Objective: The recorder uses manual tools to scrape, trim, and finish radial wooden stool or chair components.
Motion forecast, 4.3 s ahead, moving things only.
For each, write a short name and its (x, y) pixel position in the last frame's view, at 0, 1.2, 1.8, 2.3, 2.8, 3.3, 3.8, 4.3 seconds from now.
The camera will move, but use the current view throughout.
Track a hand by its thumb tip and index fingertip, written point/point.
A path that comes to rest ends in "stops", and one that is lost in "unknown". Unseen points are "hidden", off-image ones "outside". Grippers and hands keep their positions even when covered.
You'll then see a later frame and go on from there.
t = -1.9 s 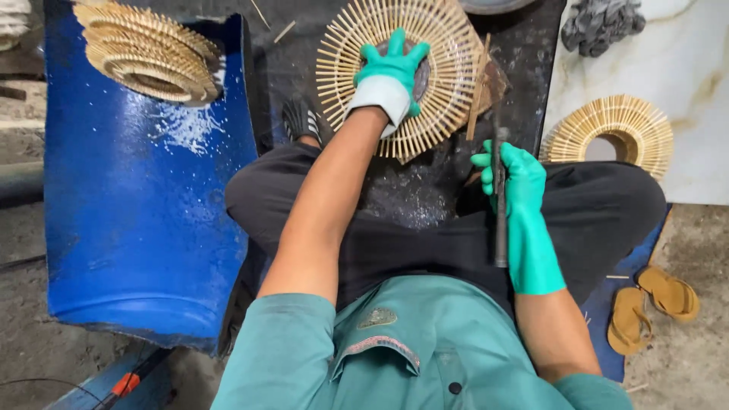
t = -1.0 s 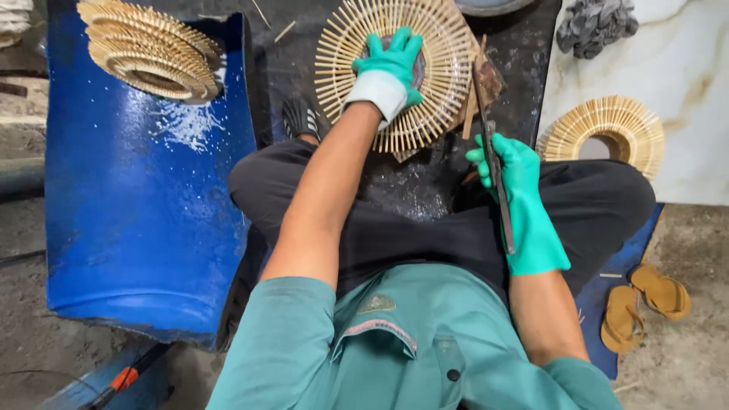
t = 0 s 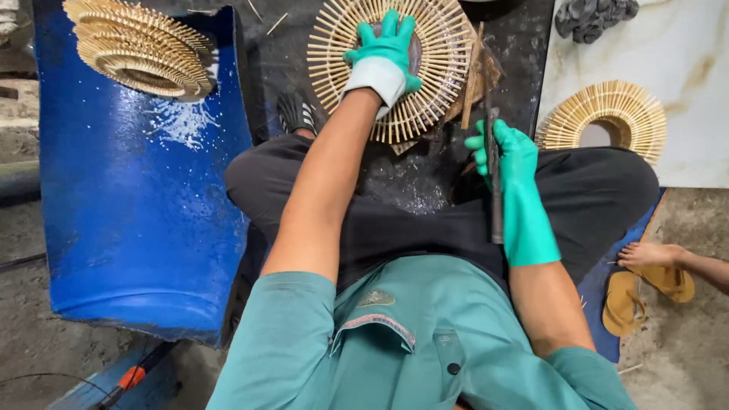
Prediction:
long dark metal blade: (493, 157) (488, 151) (488, 143) (489, 148) (491, 161) (486, 136) (493, 145) (490, 147)
radial bamboo spoke ring: (391, 61) (395, 54) (392, 52) (394, 50) (391, 49) (384, 57) (398, 35) (401, 42)
left hand: (412, 87)/(411, 16) (414, 92)/(419, 15) (417, 83)/(427, 23) (420, 90)/(422, 15) (421, 85)/(423, 16) (418, 85)/(422, 19) (427, 63)/outside (434, 70)/(436, 21)
right hand: (495, 119)/(478, 126) (499, 119)/(480, 125) (499, 117)/(478, 125) (498, 119)/(477, 128) (498, 121)/(476, 132) (500, 115)/(477, 127) (504, 103)/(481, 116) (499, 113)/(478, 124)

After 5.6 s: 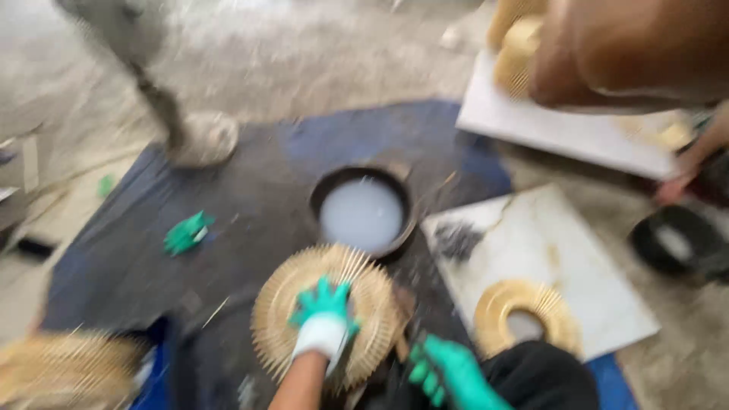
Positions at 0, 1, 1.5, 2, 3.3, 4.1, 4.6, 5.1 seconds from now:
long dark metal blade: (431, 362) (436, 346) (433, 344) (438, 346) (433, 342) stops
radial bamboo spoke ring: (327, 317) (336, 290) stops
left hand: (356, 327)/(349, 285) (363, 309)/(356, 269) (363, 306)/(353, 267) (364, 307)/(350, 264) stops
right hand: (429, 335)/(417, 353) (428, 317)/(418, 329) stops

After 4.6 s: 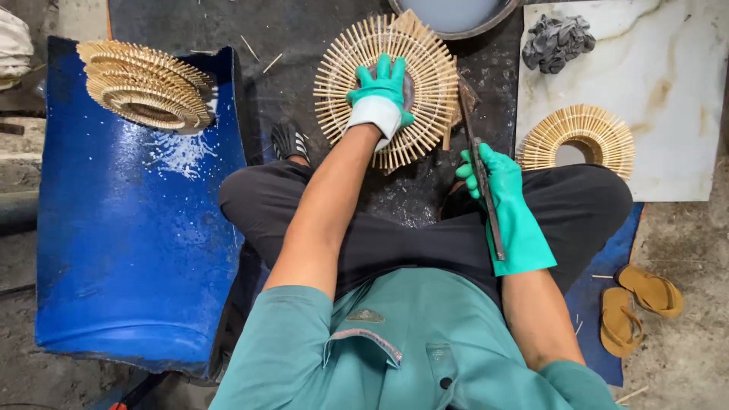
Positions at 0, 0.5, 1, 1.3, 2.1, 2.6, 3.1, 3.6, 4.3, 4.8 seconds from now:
left hand: (407, 123)/(405, 65) (412, 122)/(409, 69) (408, 129)/(412, 74) (412, 123)/(411, 77) (410, 120)/(408, 71) (405, 125)/(408, 75) (408, 119)/(404, 74) (401, 124)/(402, 73) (397, 127)/(389, 64) (401, 122)/(379, 75)

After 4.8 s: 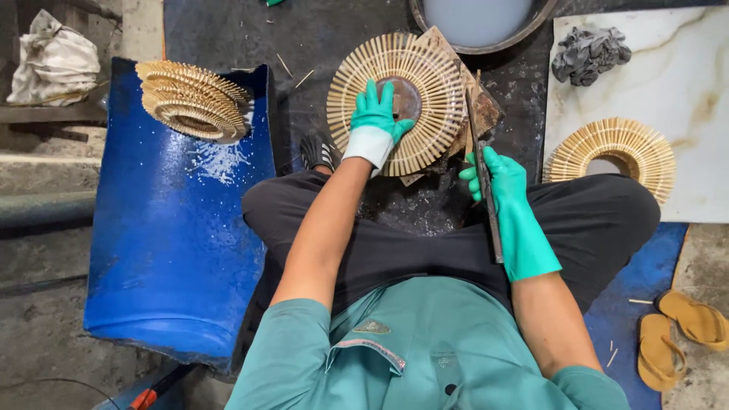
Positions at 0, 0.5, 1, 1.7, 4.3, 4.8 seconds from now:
long dark metal blade: (483, 177) (493, 171) (493, 167) (514, 4) hidden hidden
radial bamboo spoke ring: (395, 104) (406, 107) (407, 105) (414, 89) (619, 182) (619, 182)
radial bamboo spoke ring: (191, 117) (191, 117) (191, 117) (191, 117) (210, 113) (204, 143)
left hand: (413, 129)/(390, 84) (415, 122)/(393, 91) (406, 123)/(389, 100) (373, 125)/(372, 118) (243, 109)/(202, 133) (218, 156)/(205, 159)
right hand: (492, 146)/(473, 156) (501, 144)/(482, 153) (498, 139)/(479, 149) (473, 62)/(479, 61) unknown

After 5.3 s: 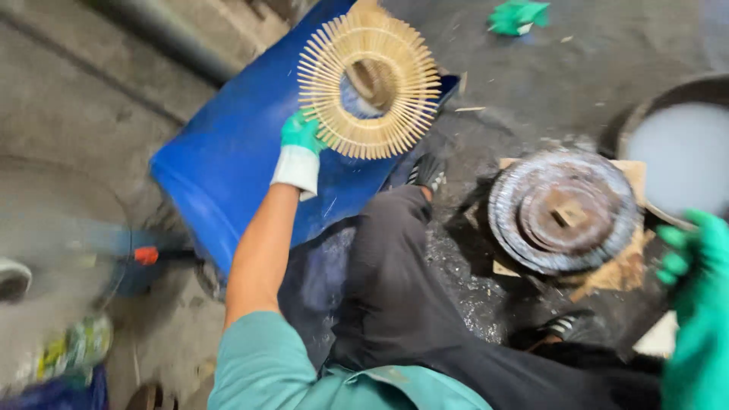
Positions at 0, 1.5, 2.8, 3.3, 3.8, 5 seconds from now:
long dark metal blade: hidden (539, 362) (494, 353) (497, 376) (538, 390) (543, 374)
radial bamboo spoke ring: (369, 85) (610, 223) (544, 219) (547, 212) (588, 218) (598, 230)
left hand: (316, 120)/(315, 105) (505, 192)/(510, 167) (472, 199)/(475, 181) (462, 186)/(463, 173) (493, 188)/(493, 167) (495, 195)/(494, 174)
right hand: (698, 219)/(702, 222) (559, 336)/(571, 298) (508, 315)/(508, 276) (525, 333)/(517, 289) (549, 338)/(551, 298) (564, 344)/(560, 302)

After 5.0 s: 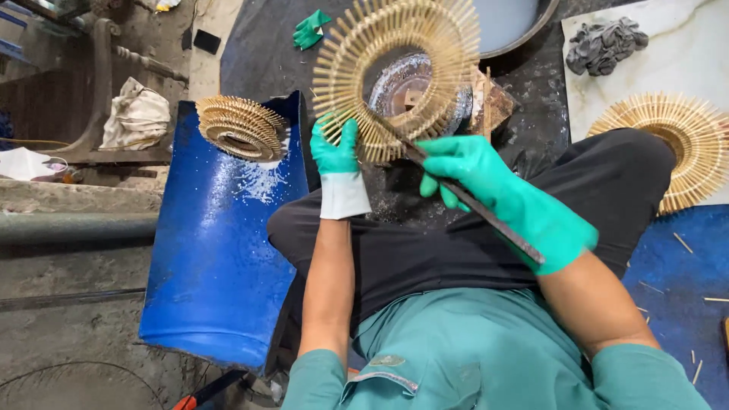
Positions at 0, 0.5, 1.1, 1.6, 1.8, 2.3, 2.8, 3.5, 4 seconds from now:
long dark metal blade: (456, 188) (459, 194) (468, 208) (454, 192) (457, 189) (467, 195) (466, 193) (462, 201) (458, 196)
radial bamboo spoke ring: (395, 77) (399, 90) (394, 82) (402, 87) (411, 83) (399, 86) (415, 88) (406, 95) (394, 90)
right hand: (437, 154)/(422, 137) (436, 168)/(423, 151) (436, 162)/(422, 145) (434, 164)/(421, 149) (437, 164)/(422, 151) (437, 169)/(422, 154) (440, 167)/(427, 151) (438, 173)/(427, 157) (435, 168)/(421, 157)

